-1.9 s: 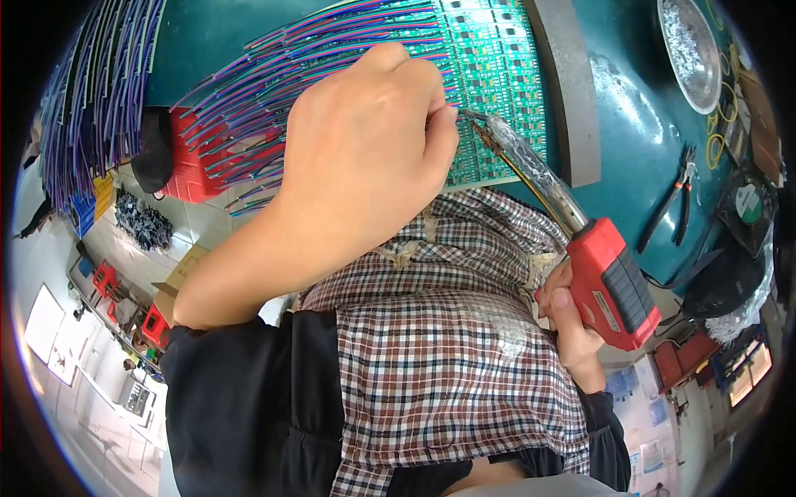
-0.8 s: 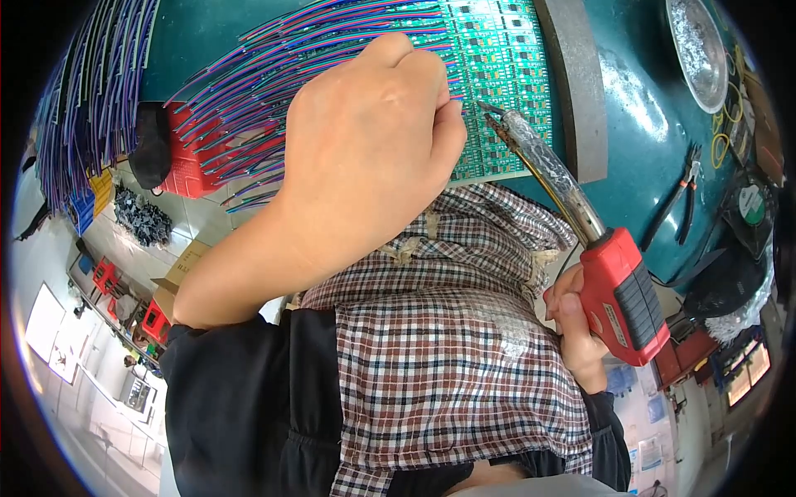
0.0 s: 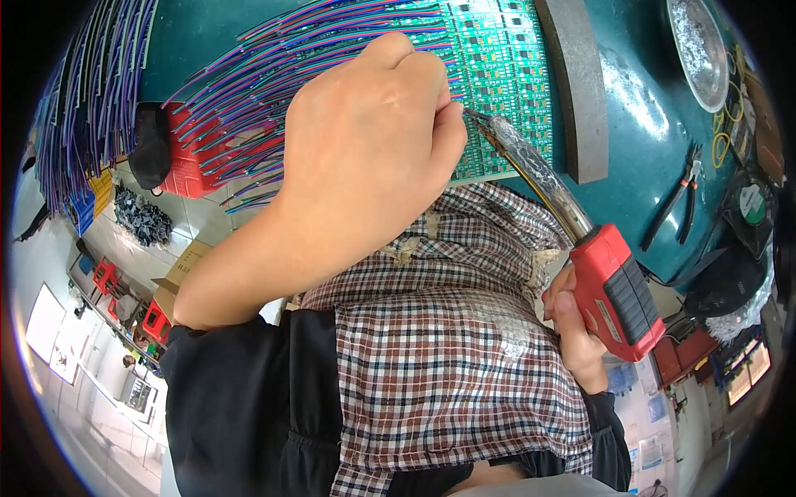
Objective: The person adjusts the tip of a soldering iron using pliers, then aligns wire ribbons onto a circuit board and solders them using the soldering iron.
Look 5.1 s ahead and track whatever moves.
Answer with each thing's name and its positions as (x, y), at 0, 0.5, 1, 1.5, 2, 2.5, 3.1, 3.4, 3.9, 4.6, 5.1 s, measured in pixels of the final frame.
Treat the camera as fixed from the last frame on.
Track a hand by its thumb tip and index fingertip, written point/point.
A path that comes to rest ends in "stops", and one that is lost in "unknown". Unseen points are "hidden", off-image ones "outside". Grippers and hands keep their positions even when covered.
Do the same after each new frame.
red soldering gun: (599, 257) (605, 264) (599, 261) (613, 267) (617, 263) (607, 262) (613, 271) (594, 264) (592, 257) (597, 262) (602, 266)
multicolored wire ribbon: (457, 99) (458, 100) (458, 102) (458, 103) (402, 124) (346, 150) stops
multicolored wire ribbon: hidden hidden hidden hidden hidden outside (470, 120) (461, 117) stops
right hand: (547, 296)/(560, 288) (552, 300)/(559, 287) (544, 301)/(552, 288) (557, 299)/(565, 287) (563, 296)/(568, 281) (553, 294)/(562, 275) (554, 303)/(562, 284) (542, 305)/(547, 283) (537, 302)/(542, 283) (549, 299)/(555, 293) (553, 302)/(561, 291)

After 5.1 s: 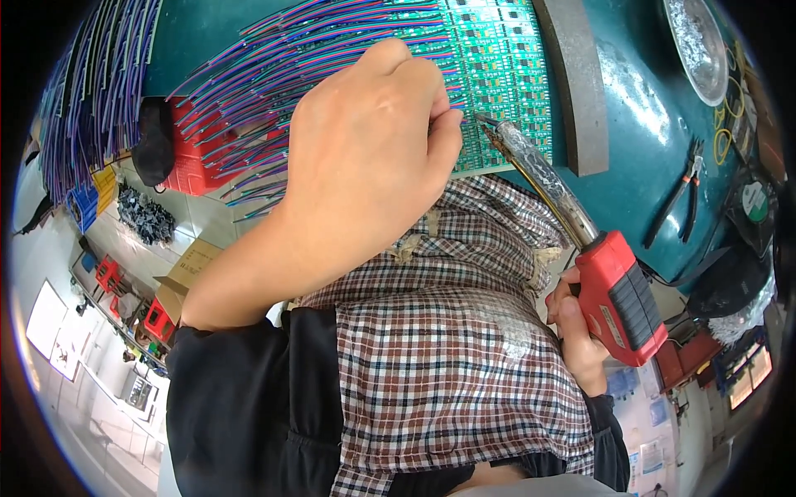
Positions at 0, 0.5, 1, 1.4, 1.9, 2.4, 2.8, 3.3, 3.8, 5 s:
multicolored wire ribbon: (458, 107) (456, 108) (456, 108) (456, 108) (457, 108) (457, 108) (456, 109) (351, 159) (351, 159) hidden
multicolored wire ribbon: hidden hidden hidden hidden hidden hidden hidden hidden outside (458, 120)
left hand: (445, 111)/(419, 116) (446, 110)/(421, 118) (447, 112)/(422, 120) (447, 115)/(423, 121) (448, 113)/(427, 121) (449, 116)/(425, 122) (445, 118)/(423, 126) outside outside (445, 121)/(424, 136)
right hand: (555, 301)/(563, 289) (554, 297)/(563, 296) (555, 303)/(561, 298) (553, 301)/(560, 299) (554, 299)/(562, 297) (560, 301)/(572, 294) (560, 299)/(572, 291) (556, 297)/(566, 291) (565, 295)/(573, 290) (540, 306)/(545, 285)

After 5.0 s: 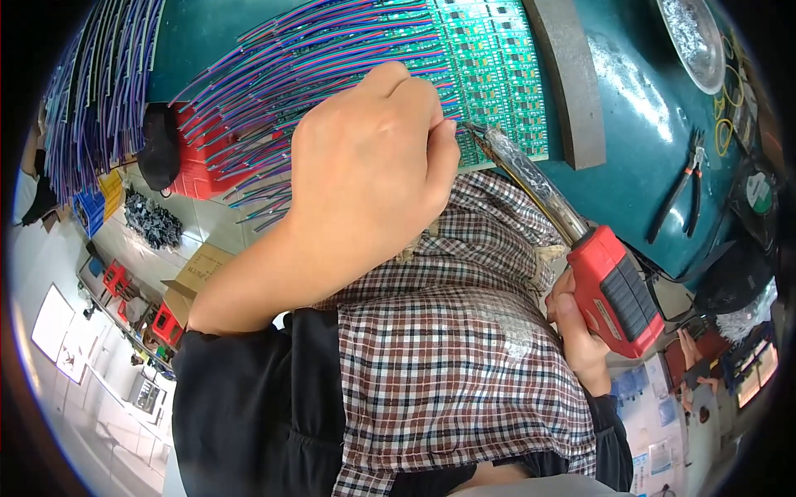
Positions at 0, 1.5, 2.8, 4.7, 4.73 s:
red soldering gun: (597, 257) (600, 266) (609, 274) stops
multicolored wire ribbon: hidden hidden hidden (447, 50) (450, 82)
left hand: (442, 120)/(421, 135) (444, 127)/(422, 129) (445, 129)/(422, 133) (395, 30)/(400, 15) (406, 58)/(406, 47)
right hand: (543, 304)/(547, 283) (548, 312)/(553, 288) (550, 309)/(555, 289) (562, 301)/(571, 277) (561, 302)/(571, 278)

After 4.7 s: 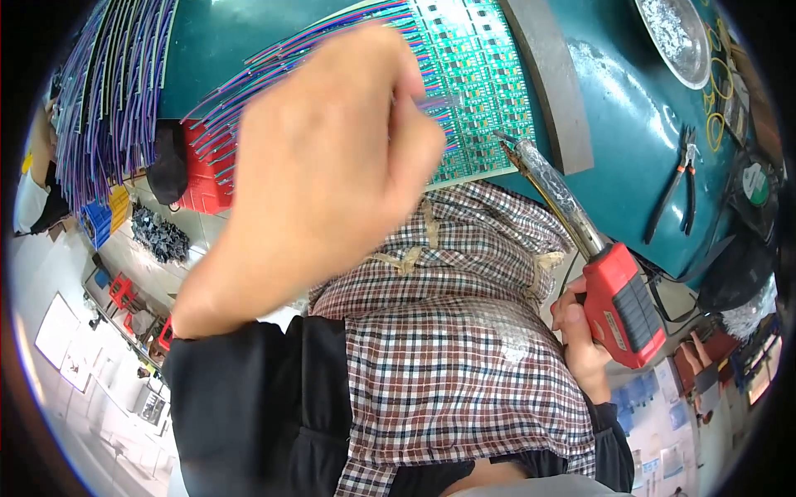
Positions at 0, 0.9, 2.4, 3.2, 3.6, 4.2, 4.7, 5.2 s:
red soldering gun: (609, 272) (594, 267) (601, 276) (595, 273) (601, 276) (594, 274) (596, 278) (605, 279)
multicolored wire ribbon: (438, 102) (449, 143) stops
left hand: (397, 81)/(396, 71) (441, 154)/(419, 159) stops
right hand: (560, 307)/(569, 283) (554, 307)/(556, 308) (554, 315)/(561, 293) (551, 312)/(557, 305) (555, 312)/(560, 305) (546, 318)/(551, 300) (551, 319)/(554, 302) (560, 314)/(565, 314)

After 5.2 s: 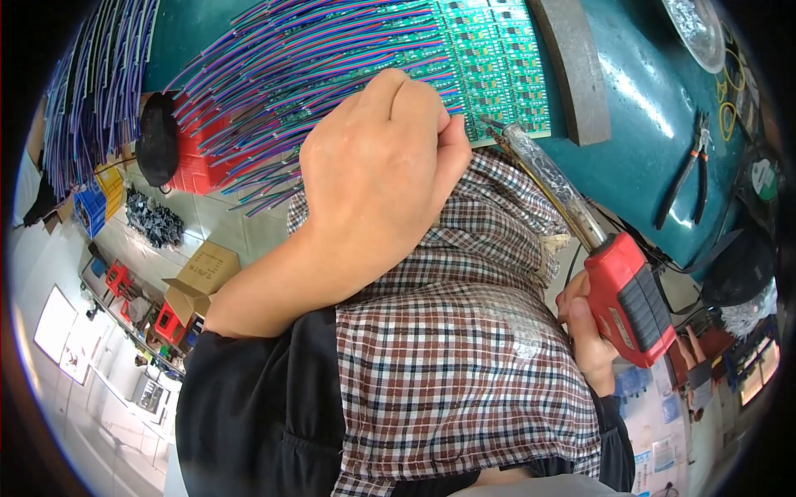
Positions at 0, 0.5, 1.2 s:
right hand: (567, 299)/(572, 299) (553, 307)/(558, 286) (567, 299)/(574, 292)

